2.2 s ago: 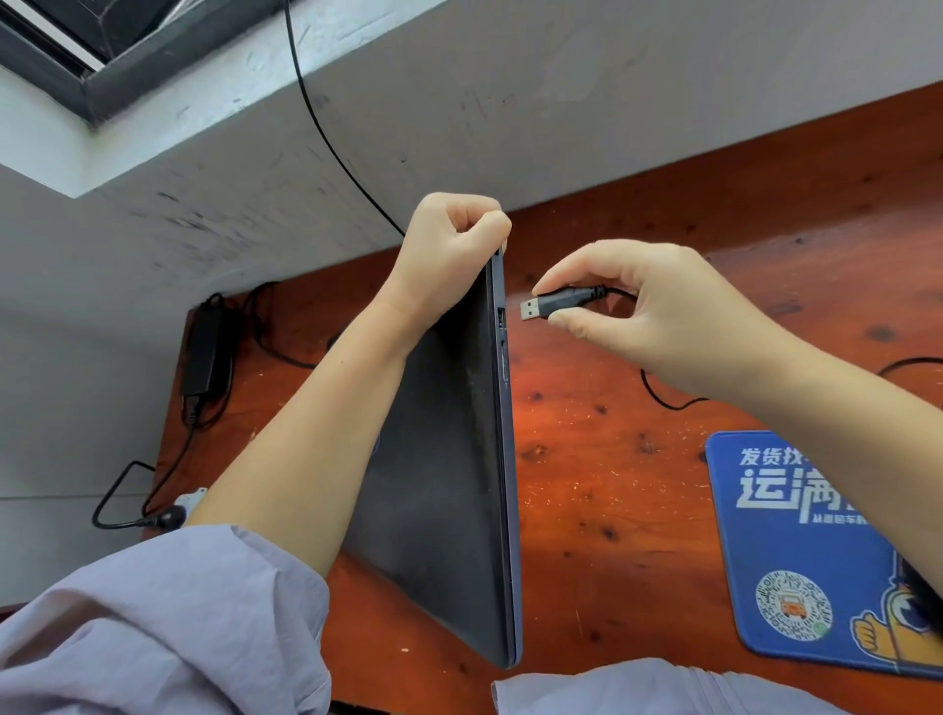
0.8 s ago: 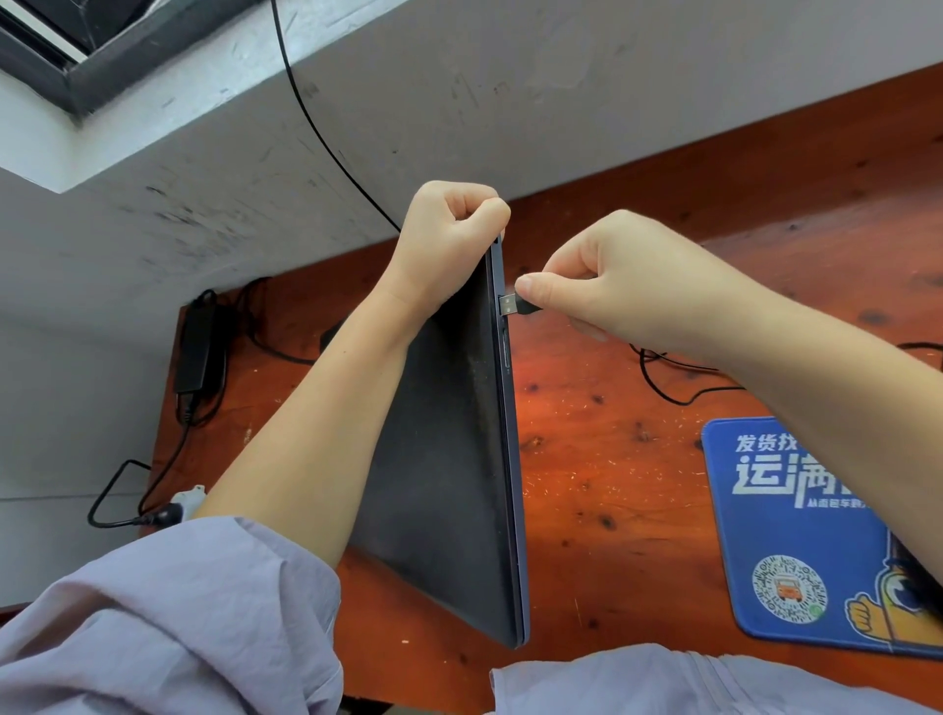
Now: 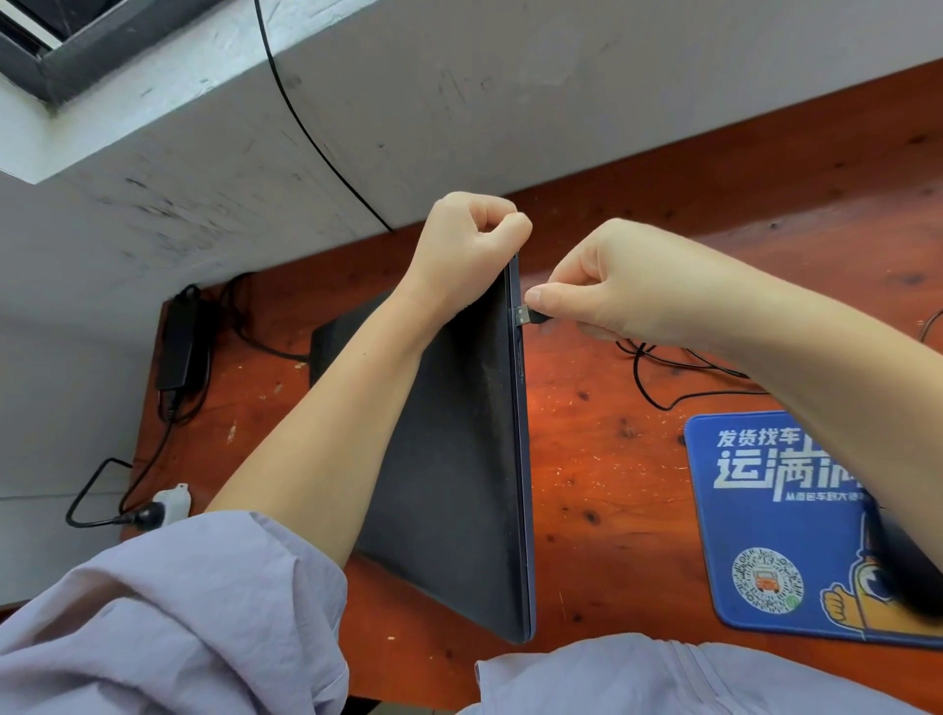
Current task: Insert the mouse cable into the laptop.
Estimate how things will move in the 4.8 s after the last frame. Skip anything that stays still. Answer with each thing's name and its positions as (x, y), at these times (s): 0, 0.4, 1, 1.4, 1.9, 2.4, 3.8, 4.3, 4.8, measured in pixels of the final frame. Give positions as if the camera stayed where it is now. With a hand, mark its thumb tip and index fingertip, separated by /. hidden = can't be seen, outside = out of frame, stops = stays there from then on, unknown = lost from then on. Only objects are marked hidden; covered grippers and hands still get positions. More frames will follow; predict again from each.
black laptop: (435, 439) (436, 436) (426, 440) (424, 429) (389, 447) (353, 448) (415, 433) (429, 435) (426, 433)
mouse cable with USB plug: (536, 314) (534, 312) (527, 318) (519, 334) (482, 303) (423, 276) (508, 299) (543, 293) (537, 292)
left hand: (515, 230)/(492, 265) (514, 225)/(489, 261) (502, 224)/(483, 259) (494, 212)/(479, 247) (450, 205)/(438, 257) (408, 197)/(404, 249) (494, 212)/(477, 261) (512, 223)/(490, 264) (510, 225)/(486, 264)
right hand: (522, 291)/(586, 329) (521, 287)/(581, 325) (520, 304)/(521, 346) (508, 320)/(533, 376) (482, 285)/(486, 344) (398, 251)/(441, 317) (488, 292)/(508, 307) (525, 307)/(534, 290) (516, 309)/(528, 291)

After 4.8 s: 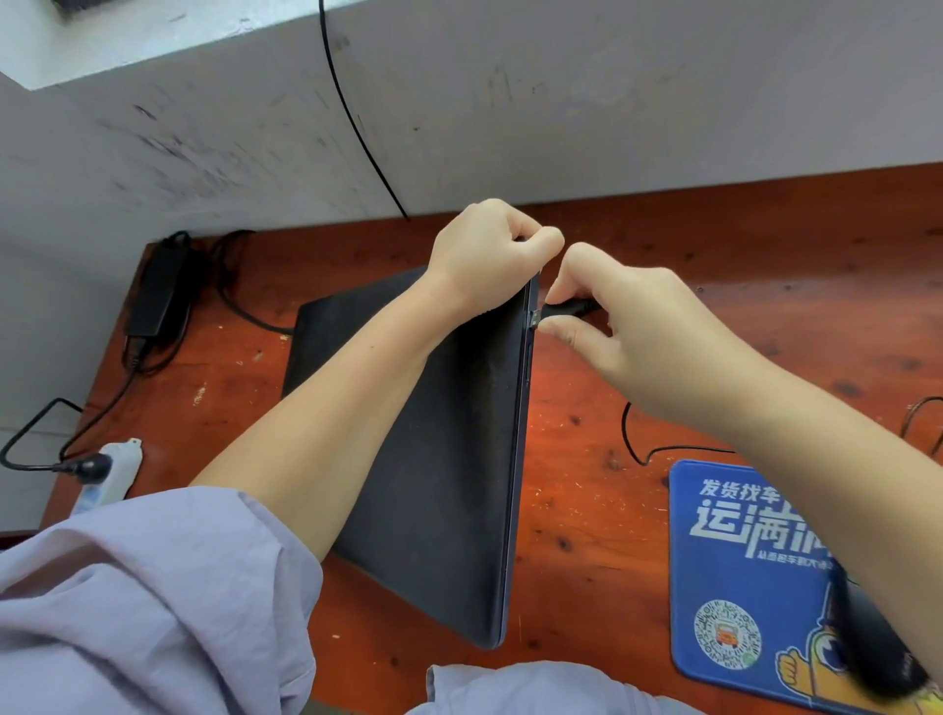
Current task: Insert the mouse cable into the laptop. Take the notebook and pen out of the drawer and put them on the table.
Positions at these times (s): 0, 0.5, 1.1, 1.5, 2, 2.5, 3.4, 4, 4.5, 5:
black laptop: (420, 435) (417, 437) (414, 437) (418, 437) (416, 439) (442, 422) (418, 411) (407, 449) hidden hidden
mouse cable with USB plug: (563, 311) (574, 309) (547, 317) (550, 324) (548, 338) (599, 348) (599, 348) (599, 348) hidden hidden
left hand: (545, 237)/(512, 272) (542, 236)/(516, 266) (539, 235)/(515, 268) (545, 241)/(524, 281) (554, 253)/(520, 286) (574, 273)/(546, 287) (592, 287)/(580, 278) (808, 679)/(820, 685) outside outside
right hand: (540, 325)/(557, 309) (556, 320)/(568, 301) (548, 282)/(581, 345) (550, 289)/(592, 362) (551, 298)/(582, 367) (609, 335)/(581, 367) (701, 344)/(673, 339) outside outside outside

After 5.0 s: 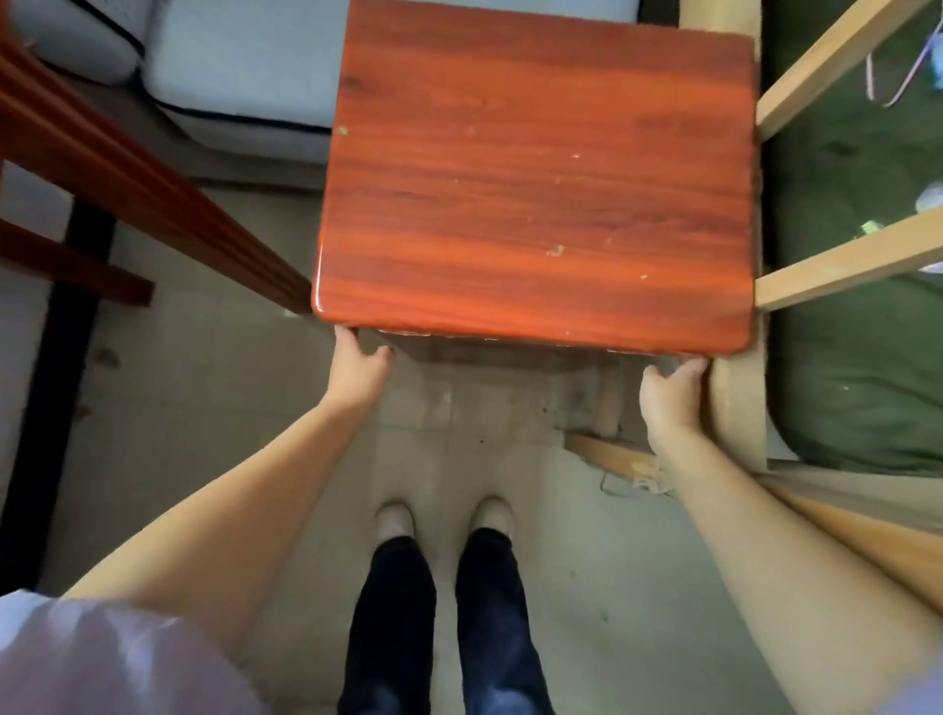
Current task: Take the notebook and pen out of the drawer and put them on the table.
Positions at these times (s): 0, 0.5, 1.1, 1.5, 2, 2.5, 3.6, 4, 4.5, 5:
wooden drawer with red front: (523, 348) (519, 370) (515, 410) (513, 414) (512, 410) (510, 410) (510, 410) (506, 405) (516, 405) (524, 342)
gray ring-bound notebook: hidden (517, 379) (517, 379) (517, 379) (517, 379) (517, 379) (457, 551) (449, 564) (457, 499) (468, 367)
black and clear pen: hidden hidden (498, 423) (498, 423) (498, 423) (486, 423) (663, 660) (509, 555) (541, 610) (559, 423)
left hand: (382, 350)/(354, 308) (368, 381)/(358, 365) (385, 447)/(377, 443) (384, 456)/(387, 453) (385, 445)/(386, 441) (432, 393)/(426, 365) (396, 507)/(411, 486) (432, 547)/(438, 539) (435, 487)/(454, 466) (442, 369)/(455, 353)
right hand: (650, 369)/(684, 352) (638, 409)/(679, 396) (593, 460)/(595, 454) (585, 463)/(580, 462) (577, 455)/(570, 456) (520, 417)/(511, 403) (644, 516)/(622, 524) (544, 496)/(552, 478) (566, 495)/(570, 459) (563, 384)/(571, 336)

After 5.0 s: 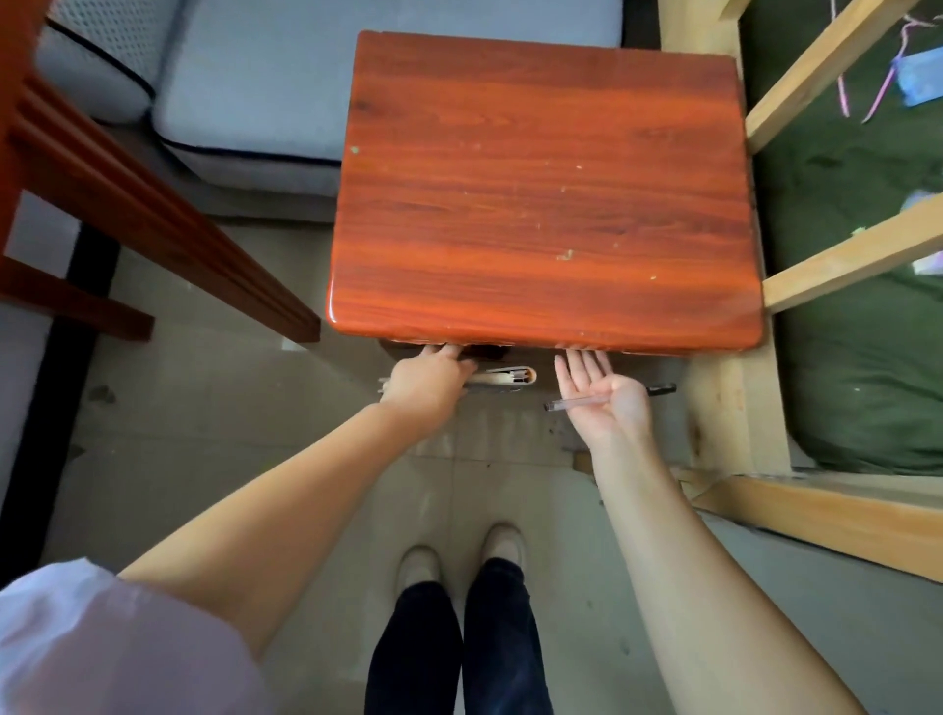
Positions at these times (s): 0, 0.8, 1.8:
wooden drawer with red front: (538, 351) (566, 394) hidden
gray ring-bound notebook: (483, 377) (174, 534) hidden
left hand: (454, 383)/(466, 367) (28, 628)/(47, 581) unknown
right hand: (578, 392)/(582, 345) (462, 453)/(457, 461) unknown

